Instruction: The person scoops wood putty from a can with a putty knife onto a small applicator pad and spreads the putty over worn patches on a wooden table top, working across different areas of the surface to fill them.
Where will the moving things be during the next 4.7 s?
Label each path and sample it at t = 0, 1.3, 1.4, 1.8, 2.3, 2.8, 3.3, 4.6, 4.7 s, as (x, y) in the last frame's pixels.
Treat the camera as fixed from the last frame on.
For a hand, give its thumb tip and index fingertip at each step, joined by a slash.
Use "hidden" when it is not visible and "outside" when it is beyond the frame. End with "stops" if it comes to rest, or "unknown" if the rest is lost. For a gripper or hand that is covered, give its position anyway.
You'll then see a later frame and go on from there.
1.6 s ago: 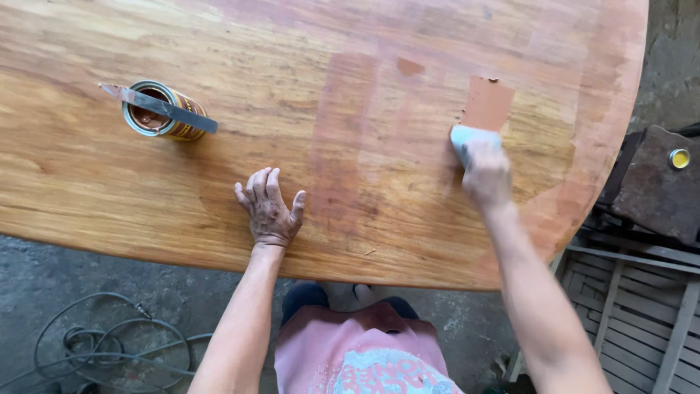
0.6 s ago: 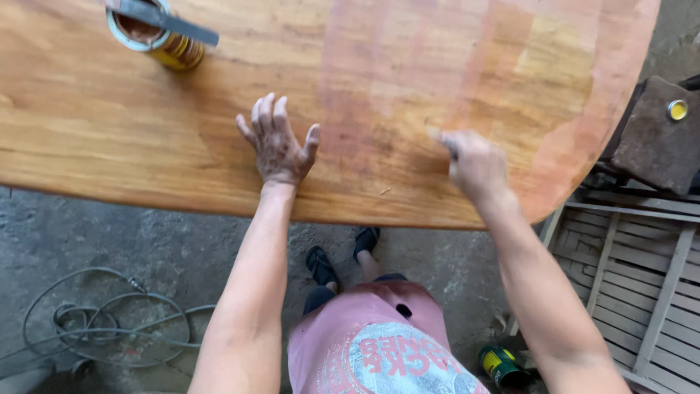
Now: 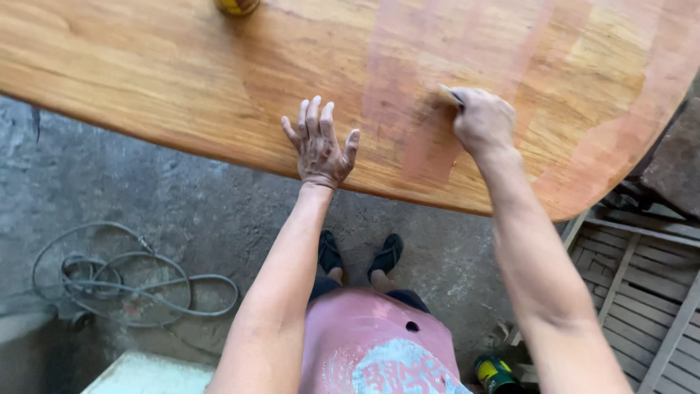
flat metal applicator pad: (453, 97) (400, 189) (414, 195) (436, 201) (444, 169) (457, 186) (459, 201) (496, 214) (513, 177)
left hand: (358, 132)/(329, 104) (343, 114)/(318, 89) (348, 114)/(321, 89) (347, 116)/(320, 90) (354, 115)/(328, 90) (354, 118)/(327, 93) (351, 117)/(322, 91) (353, 126)/(326, 100) (351, 124)/(325, 99)
right hand: (455, 113)/(441, 102) (401, 212)/(389, 191) (418, 202)/(403, 185) (442, 212)/(428, 197) (443, 182)/(439, 168) (463, 192)/(454, 176) (461, 213)/(447, 196) (503, 219)/(494, 208) (517, 185)/(510, 170)

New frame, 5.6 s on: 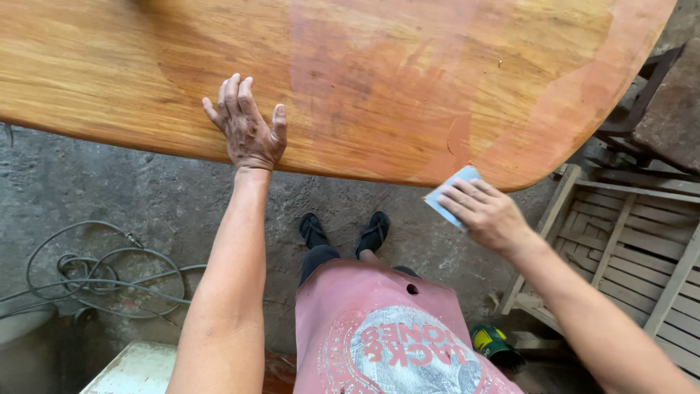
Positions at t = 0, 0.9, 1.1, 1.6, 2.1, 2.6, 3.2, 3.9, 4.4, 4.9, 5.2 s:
flat metal applicator pad: (454, 196) (479, 160) (477, 184) (548, 112) (498, 56) (502, 29) (365, 158) (414, 84) (564, 16) (572, 53) (476, 125)
left hand: (280, 103)/(249, 78) (275, 106)/(241, 81) (276, 108)/(244, 82) (277, 105)/(242, 78) (276, 111)/(244, 84) (279, 110)/(244, 83) (283, 106)/(249, 79) (279, 98)/(245, 75) (284, 66)/(245, 60) (280, 71)/(242, 65) (278, 72)/(241, 67)
right hand: (460, 215)/(443, 199) (469, 178)/(465, 167) (499, 184)/(483, 170) (535, 129)/(530, 130) (510, 62)/(495, 45) (508, 26)/(499, 26) (377, 164)/(364, 153) (419, 104)/(414, 101) (559, 9)/(552, 5) (563, 69)/(562, 43) (487, 136)/(481, 123)

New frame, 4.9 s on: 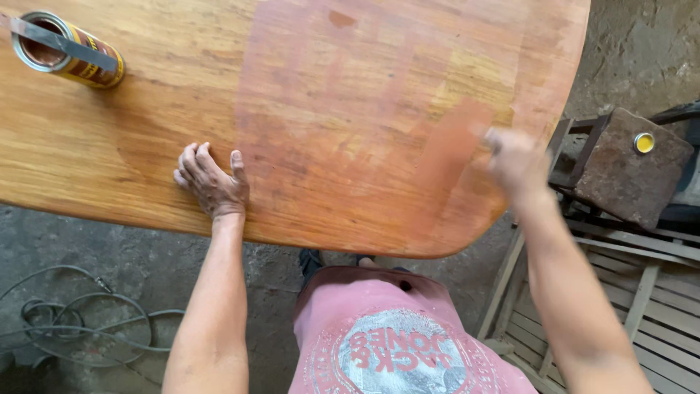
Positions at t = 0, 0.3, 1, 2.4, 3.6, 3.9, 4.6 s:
flat metal applicator pad: (489, 139) (413, 196) (492, 132) (447, 174) (441, 99) (409, 124) (429, 35)
right hand: (483, 151)/(480, 130) (423, 205)/(417, 194) (488, 135)/(482, 135) (453, 184)/(435, 174) (457, 99)/(447, 101) (426, 130)/(417, 121) (432, 45)/(423, 40)

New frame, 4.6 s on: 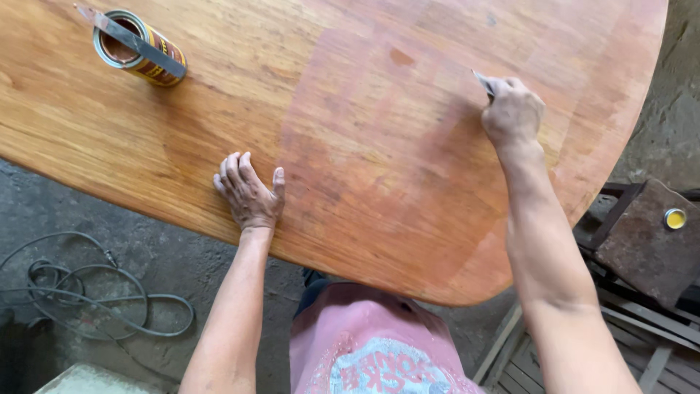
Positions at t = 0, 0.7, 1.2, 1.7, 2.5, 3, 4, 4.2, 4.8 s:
flat metal applicator pad: (487, 85) (408, 171) (513, 176) (468, 192) (574, 126) (478, 296) (327, 225) (273, 253) (24, 237)
left hand: (281, 167)/(245, 152) (281, 168)/(246, 153) (279, 168)/(244, 153) (278, 167)/(242, 152) (271, 167)/(237, 152) (271, 159)/(242, 140) (127, 348)/(123, 342) (127, 334)/(114, 322) (3, 256)/outside
right hand: (488, 95)/(480, 89) (424, 179)/(415, 166) (520, 183)/(512, 163) (493, 198)/(477, 180) (586, 129)/(573, 118) (492, 310)/(477, 289) (329, 231)/(333, 223) (271, 253)/(264, 248) (66, 213)/(38, 185)

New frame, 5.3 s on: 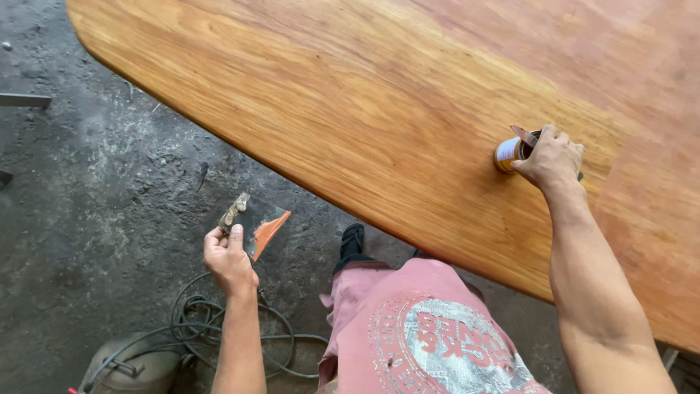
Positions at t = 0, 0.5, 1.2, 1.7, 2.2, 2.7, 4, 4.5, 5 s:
flat metal applicator pad: (256, 225) (296, 190) (333, 163) (356, 153) (353, 158) (361, 157) (395, 159) (377, 158) (384, 172)
yellow can of wood putty: (516, 154) (392, 165) (395, 156) stops
narrow metal putty knife: (532, 140) (397, 156) (430, 154) (428, 160) (426, 167) (428, 184) (430, 189) (433, 188) (423, 166)
left hand: (236, 229)/(231, 226) (277, 194)/(278, 192) (315, 168)/(318, 163) (340, 158)/(344, 152) (340, 164)/(342, 159) (351, 162)/(353, 155) (376, 166)/(378, 157) (357, 163)/(359, 155) (365, 167)/(374, 164)
right hand: (508, 164)/(544, 133) (387, 183)/(414, 146) (449, 178)/(451, 165) (449, 162)/(446, 163) (443, 175)/(449, 174) (447, 194)/(449, 189) (437, 211)/(439, 192) (443, 207)/(444, 188) (435, 162)/(434, 148)

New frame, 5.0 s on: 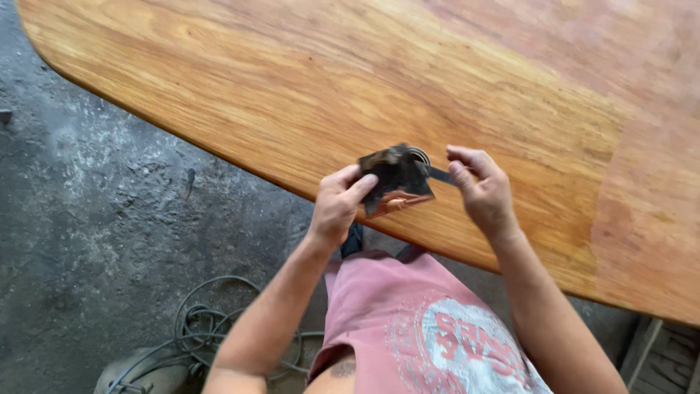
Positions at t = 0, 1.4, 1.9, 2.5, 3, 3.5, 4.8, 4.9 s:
flat metal applicator pad: (394, 181) (573, 254) (581, 164) (547, 90) (544, 76) (527, 65) (525, 180) (577, 106)
yellow can of wood putty: (416, 160) (365, 84) (356, 77) stops
narrow metal putty knife: (435, 173) (393, 51) (409, 53) stops
left hand: (374, 177)/(383, 173) (365, 109)/(380, 31) (429, 163)/(413, 144) stops
right hand: (445, 166)/(444, 152) (587, 257)/(590, 237) (594, 156)/(589, 141) (544, 97)/(535, 96) (548, 79)/(532, 74) (526, 64)/(520, 65) (540, 176)/(528, 170) (576, 107)/(574, 115)

